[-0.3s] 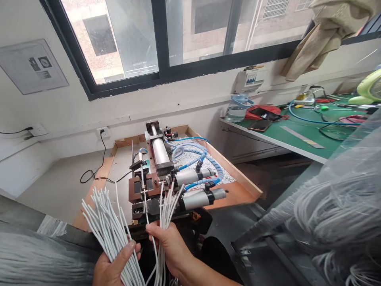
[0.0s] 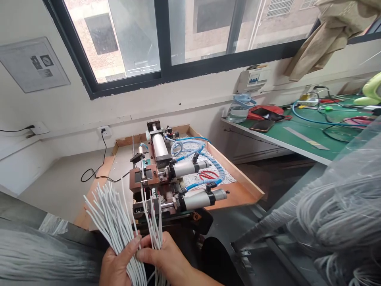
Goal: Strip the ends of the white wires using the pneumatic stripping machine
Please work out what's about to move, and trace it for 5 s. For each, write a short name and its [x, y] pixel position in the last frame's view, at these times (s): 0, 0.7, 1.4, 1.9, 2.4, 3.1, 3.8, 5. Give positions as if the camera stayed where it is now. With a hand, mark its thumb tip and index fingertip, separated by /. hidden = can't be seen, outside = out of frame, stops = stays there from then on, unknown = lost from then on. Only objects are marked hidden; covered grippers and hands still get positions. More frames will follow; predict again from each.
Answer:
bunch of stripped white wires: [157, 234] [166, 222] [173, 233] [173, 232] [167, 231] [170, 224] [165, 229] [168, 224]
left hand: [139, 237]/[136, 231] [134, 231]/[131, 230] [142, 246]/[140, 247] [143, 246]/[140, 247] unknown
right hand: [139, 253]/[141, 251] [150, 224]/[149, 230] [152, 237]/[152, 246] [155, 237]/[154, 244] [149, 237]/[150, 238] [154, 223]/[155, 232] [149, 229]/[150, 234] [153, 227]/[156, 237]

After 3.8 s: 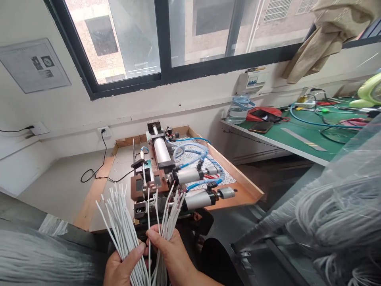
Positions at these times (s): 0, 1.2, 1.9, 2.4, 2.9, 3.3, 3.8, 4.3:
large bundle of white wires: [124, 236] [121, 235] [120, 237] [121, 231] [119, 232] [120, 230] [120, 230] [122, 248]
bunch of stripped white wires: [166, 230] [169, 224] [161, 235] [167, 222] [165, 223] [167, 222] [169, 221] [181, 258]
single white wire: hidden hidden hidden [151, 218] [149, 217] [151, 218] [152, 216] [156, 260]
left hand: [142, 242]/[142, 243] [141, 243]/[136, 242] [140, 242]/[138, 236] [135, 232]/[133, 230] [134, 233]/[132, 230] [134, 234]/[132, 231] [137, 232]/[135, 230] [141, 246]/[138, 240]
right hand: [150, 229]/[151, 235] [154, 227]/[157, 237] [141, 251]/[142, 246] [151, 220]/[152, 227] [150, 221]/[149, 226] [153, 221]/[151, 226] [153, 220]/[152, 225] [165, 272]/[161, 283]

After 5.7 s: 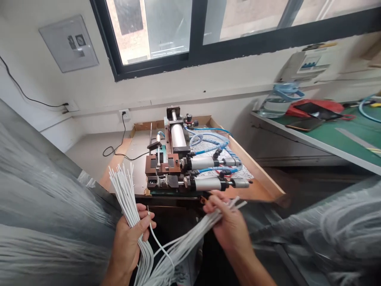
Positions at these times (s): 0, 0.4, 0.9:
large bundle of white wires: [131, 213] [129, 202] [113, 186]
single white wire: [157, 241] [157, 222] [166, 192]
left hand: [150, 215]/[143, 208] [149, 205]/[141, 198] [137, 186]/[131, 186]
right hand: [215, 195]/[215, 194] [167, 227]/[163, 227] [166, 192]/[161, 200]

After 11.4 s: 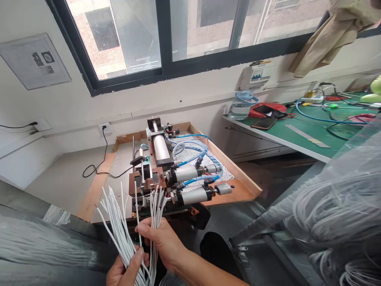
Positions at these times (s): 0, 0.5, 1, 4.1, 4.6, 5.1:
bunch of stripped white wires: [155, 226] [164, 223] [159, 230] [165, 234] [167, 233] [163, 224]
right hand: [141, 225]/[141, 231] [151, 219]/[149, 227] [142, 231]/[144, 235] [148, 234]/[150, 241] [151, 231]/[150, 238] [148, 220]/[149, 225]

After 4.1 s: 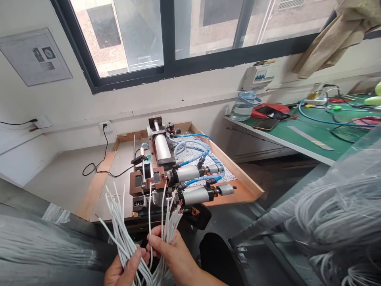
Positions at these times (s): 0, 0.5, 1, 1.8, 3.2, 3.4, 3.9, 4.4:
bunch of stripped white wires: [167, 235] [168, 234] [164, 225] [161, 227] [159, 221] [159, 226] [162, 220] [166, 228]
right hand: [149, 235]/[151, 242] [152, 232]/[150, 239] [149, 220]/[150, 226] [146, 222]/[146, 227] [144, 220]/[143, 223] [144, 223]/[145, 228] [150, 214]/[148, 220] [150, 224]/[152, 232]

